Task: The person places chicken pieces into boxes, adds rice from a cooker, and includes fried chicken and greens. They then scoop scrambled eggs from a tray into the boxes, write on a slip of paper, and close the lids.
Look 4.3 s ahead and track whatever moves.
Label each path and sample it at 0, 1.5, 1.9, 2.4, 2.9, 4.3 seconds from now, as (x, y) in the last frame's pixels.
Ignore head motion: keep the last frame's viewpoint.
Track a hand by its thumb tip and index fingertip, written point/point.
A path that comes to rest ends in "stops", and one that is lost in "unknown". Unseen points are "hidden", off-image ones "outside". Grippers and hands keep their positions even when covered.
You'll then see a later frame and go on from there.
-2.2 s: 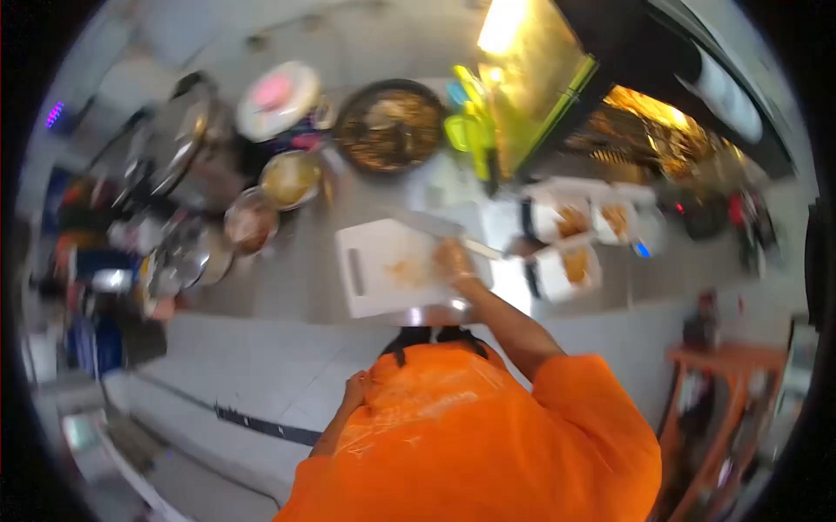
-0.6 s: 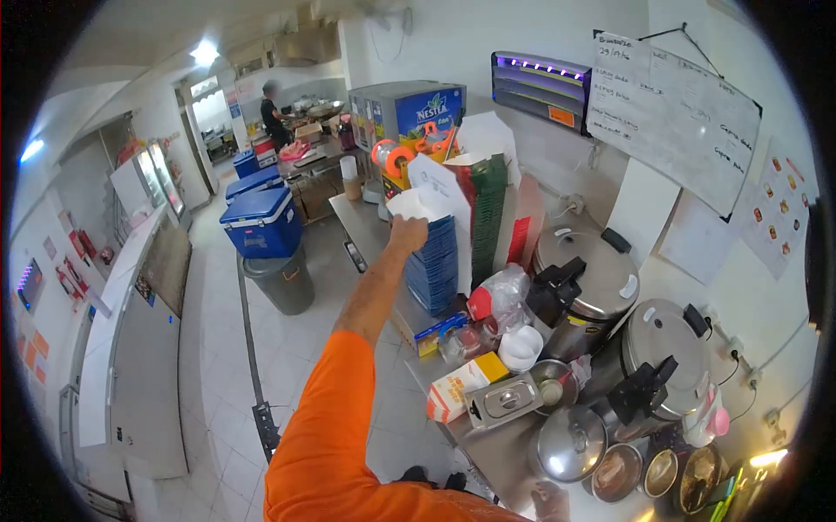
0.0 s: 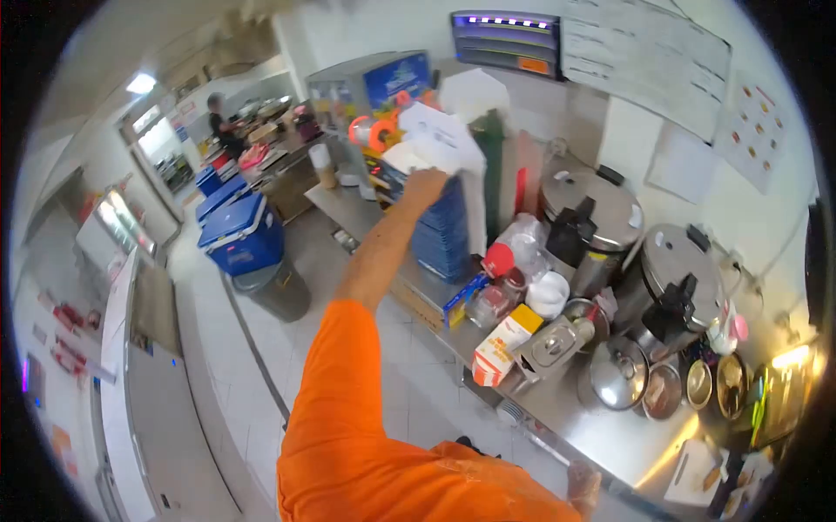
paper takeaway box: (428, 150) (525, 190) (616, 450) (645, 496) (680, 444) (662, 457)
sliced fried chicken cutlet: (712, 479) (712, 479) (712, 479) (712, 479) (716, 474) (668, 463)
left hand: (433, 184)/(434, 181) (520, 277)/(522, 266) (586, 495)/(608, 472) (647, 481)/(646, 473) (678, 428)/(673, 429) (658, 428)/(649, 426)
right hand: (574, 464)/(575, 463) (566, 456)/(569, 448) (585, 480)/(593, 476) (669, 505)/(669, 499) (716, 485)/(731, 466) (686, 463)/(683, 456)

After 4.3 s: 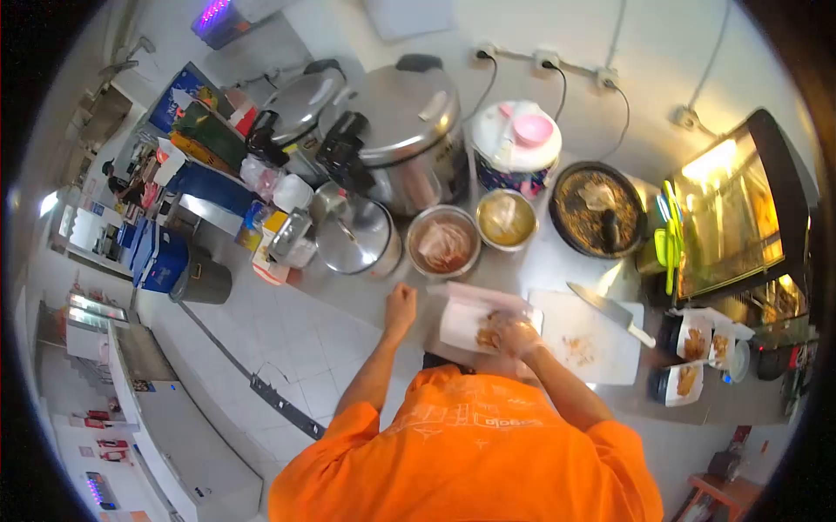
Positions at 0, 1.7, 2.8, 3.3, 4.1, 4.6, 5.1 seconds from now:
steel rice cooker lid: (398, 115) hidden hidden (392, 40) (361, 69) (363, 73) (354, 84)
wrapped white rice portion: hidden hidden hidden (346, 119) (697, 380) (675, 378) (675, 378)
wrapped white rice portion: hidden hidden hidden hidden (701, 385) (729, 367) (710, 350)

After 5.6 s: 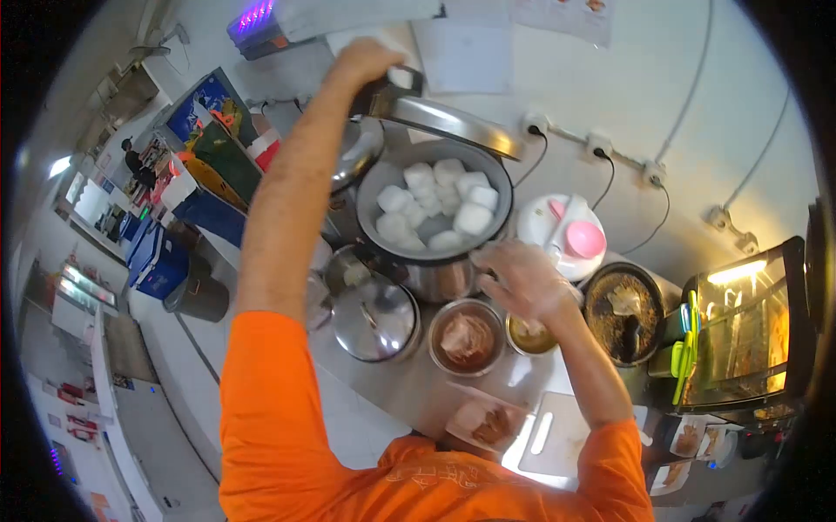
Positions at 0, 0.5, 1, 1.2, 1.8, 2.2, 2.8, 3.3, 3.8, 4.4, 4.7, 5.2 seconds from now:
paper takeaway box: (485, 422) (485, 422) (485, 422) (485, 422) (485, 422) (485, 422) (487, 421) (507, 442) (648, 482) (672, 474) (683, 483) (720, 486)
paper takeaway box: (670, 478) (670, 478) (670, 478) (670, 478) (670, 478) (670, 478) (669, 475) (669, 473) (681, 475) (696, 479) (703, 487) (732, 486)
sliced fried chicken cutlet: (492, 425) (492, 425) (492, 425) (492, 425) (492, 425) (492, 425) (493, 428) (513, 446) (646, 487) (672, 476) (682, 486) (719, 486)
steel rice cooker lid: (444, 124) (457, 114) (453, 123) (451, 124) (445, 145) (446, 199) (459, 202) stops
wrapped white rice portion: (469, 416) (469, 416) (469, 416) (469, 416) (469, 416) (469, 416) (472, 416) (491, 437) (638, 483) (666, 473) (680, 482) (717, 485)
wrapped white rice portion: hidden hidden hidden hidden hidden hidden hidden (663, 477) (680, 475) (697, 474) (704, 484) (735, 483)
wrapped white rice portion: hidden hidden (412, 225) (420, 226) (438, 224) (651, 429) (684, 429) (675, 431) (675, 431) (675, 431) (678, 432) (684, 433)
left hand: (401, 62)/(386, 59) (394, 56)/(377, 47) (394, 66)/(379, 52) (389, 73)/(375, 59) (389, 97)/(372, 74) (365, 243)/(339, 231) (460, 405)/(449, 395) (481, 422)/(472, 415) (642, 471)/(635, 467) (645, 447)/(649, 443) (708, 443)/(701, 441) (698, 435)/(692, 434)
right hand: (488, 280)/(489, 263) (377, 229)/(394, 219) (392, 231)/(404, 219) (407, 227)/(407, 219) (398, 260)/(424, 213) (641, 451)/(665, 442) (700, 429)/(701, 431) (690, 483)/(690, 484) (701, 486)/(698, 486) (692, 478)/(690, 475) (698, 489)/(696, 487) (732, 486)/(733, 482)

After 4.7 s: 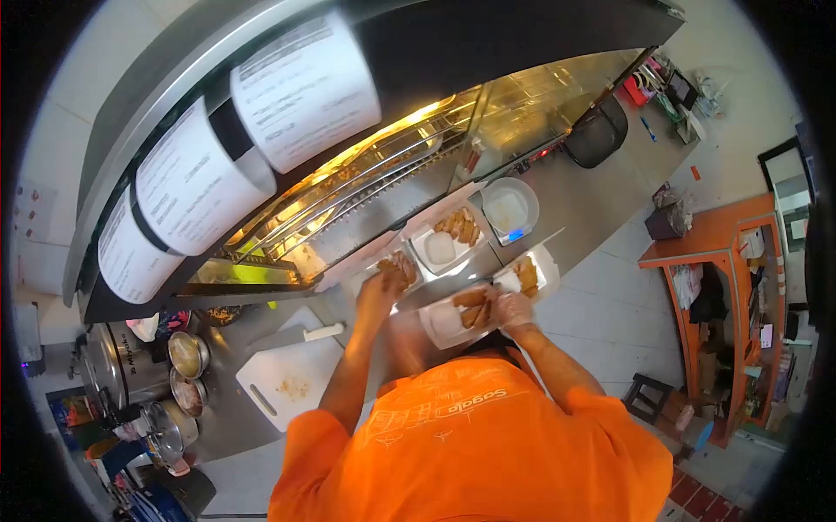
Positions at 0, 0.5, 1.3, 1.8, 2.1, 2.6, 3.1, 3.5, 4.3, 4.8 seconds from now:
white cutting board: (290, 384) (290, 384) (290, 384) (290, 384) (290, 384) (290, 384) (290, 384) (293, 382) (317, 378) (298, 391)
white-handled knife: (300, 337) (300, 337) (300, 337) (300, 337) (300, 337) (300, 337) (300, 337) (300, 337) (314, 330) (342, 302)
paper takeaway box: (457, 315) (573, 238) (610, 174) stops
paper takeaway box: (526, 274) (613, 208) (633, 155) stops
paper takeaway box: (388, 274) (371, 282) (436, 308) (541, 245) (549, 225) stops
paper takeaway box: (448, 236) (440, 239) (505, 295) (583, 215) (581, 191) stops
sliced fried chicken cutlet: (473, 308) (579, 233) (625, 188) (625, 188) (625, 188) (625, 188) (625, 188) hidden hidden hidden
wrapped white rice portion: (445, 320) (565, 242) (631, 192) (631, 192) (631, 192) hidden hidden hidden hidden hidden
wrapped white rice portion: (508, 282) (605, 209) (647, 173) (647, 173) (647, 173) hidden hidden hidden hidden hidden
wrapped white rice portion: (439, 248) (434, 251) (501, 298) (588, 220) (627, 210) hidden hidden hidden hidden hidden
wrapped white rice portion: (366, 287) (368, 286) (429, 307) (534, 249) (544, 252) (544, 252) hidden hidden hidden hidden
sliding glass warmer door: (536, 117) (536, 117) (536, 117) (536, 117) (536, 117) (473, 140) (378, 204) (345, 199) stops
left hand: (395, 276)/(391, 277) (412, 255)/(404, 261) (474, 299)/(469, 300) (568, 228)/(564, 232) (574, 171)/(564, 179) (413, 202)/(397, 203) (314, 272)/(287, 299) (285, 404)/(278, 410) (297, 427)/(294, 428) (302, 458)/(297, 453)
right hand: (496, 299)/(497, 295) (601, 219)/(598, 212) (619, 227)/(627, 219) (636, 236)/(638, 233) (645, 207)/(645, 202) (605, 210)/(602, 204) (562, 248)/(563, 244) (432, 328)/(423, 318) (344, 344)/(342, 336) (365, 323)/(368, 318)

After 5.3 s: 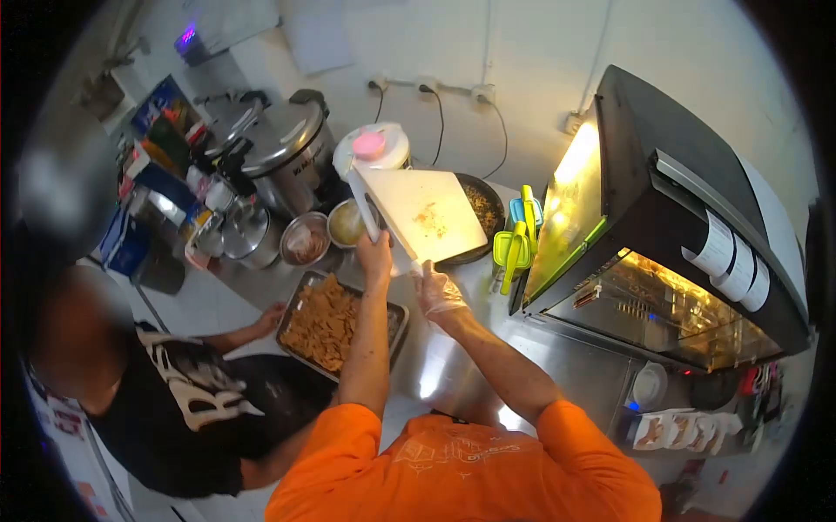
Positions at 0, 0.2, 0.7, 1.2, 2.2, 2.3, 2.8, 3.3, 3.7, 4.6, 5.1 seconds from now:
white cutting board: (421, 215) (412, 216) (395, 218) (384, 304) (497, 370) stops
white-handled knife: (396, 235) (471, 227) (465, 231) (480, 224) (480, 224) (480, 224) (480, 224) (483, 224) (472, 249) (473, 357) (497, 351)
fried chicken strip: hidden hidden hidden hidden (367, 325) (377, 321) (470, 362) stops
left hand: (384, 229)/(384, 234) (384, 225)/(383, 229) (359, 227)/(359, 226) (317, 304)/(321, 301) (330, 382)/(320, 374) (308, 381)/(300, 375) (311, 324)/(308, 319) (325, 366)/(324, 363) (338, 342)/(338, 339) (384, 355)/(384, 351) (386, 357)/(387, 353)
right hand: (415, 276)/(425, 273) (470, 252)/(472, 255) (464, 246)/(466, 254) (468, 330)/(477, 322) (358, 327)/(370, 325) (365, 315)/(375, 318) (467, 351)/(470, 348) (458, 244)/(473, 235) (457, 295)/(470, 283) (472, 391)/(476, 392) (509, 381)/(518, 374)

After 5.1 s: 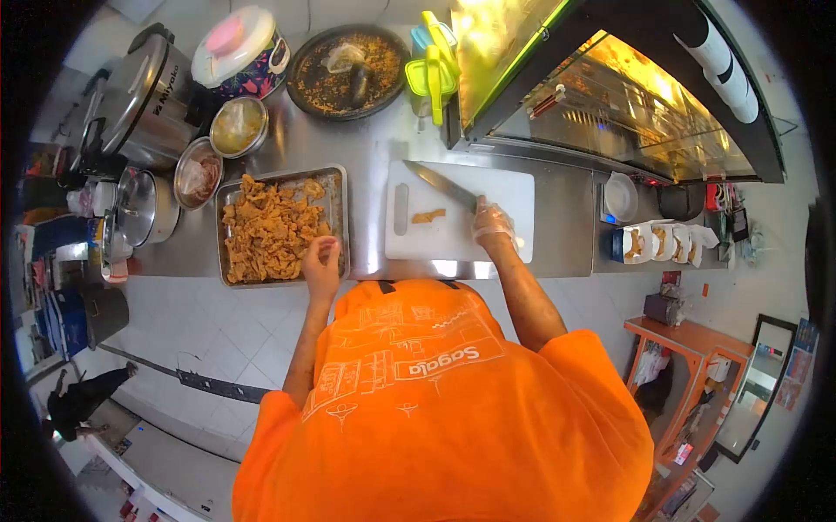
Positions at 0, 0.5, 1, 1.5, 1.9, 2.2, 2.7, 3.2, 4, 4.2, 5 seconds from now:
white-handled knife: (451, 191) hidden hidden hidden (471, 195) stops
fried chicken strip: (428, 215) (432, 168) (628, 54) (380, 34) (305, 501) (279, 79) hidden hidden hidden hidden hidden
sliding glass warmer door: hidden hidden (693, 152) (693, 152) (693, 152) (693, 152) (693, 152) (693, 152) (642, 129) (588, 105) (588, 105)
metal tray with fried crumbs: hidden hidden hidden hidden hidden hidden hidden (665, 152) (665, 152) (668, 153) (690, 207)
left hand: (336, 245)/(334, 240) (316, 263)/(315, 261) (328, 245)/(326, 242) (316, 231)/(315, 229) (292, 243)/(292, 242) (268, 261)/(269, 260) (241, 260)/(249, 262) (342, 189)/(353, 202) (519, 205)/(515, 213) (524, 220)/(518, 227) (656, 224)/(650, 218)
right hand: (480, 217)/(485, 206) (451, 186)/(456, 181) (674, 132)/(603, 69) unknown

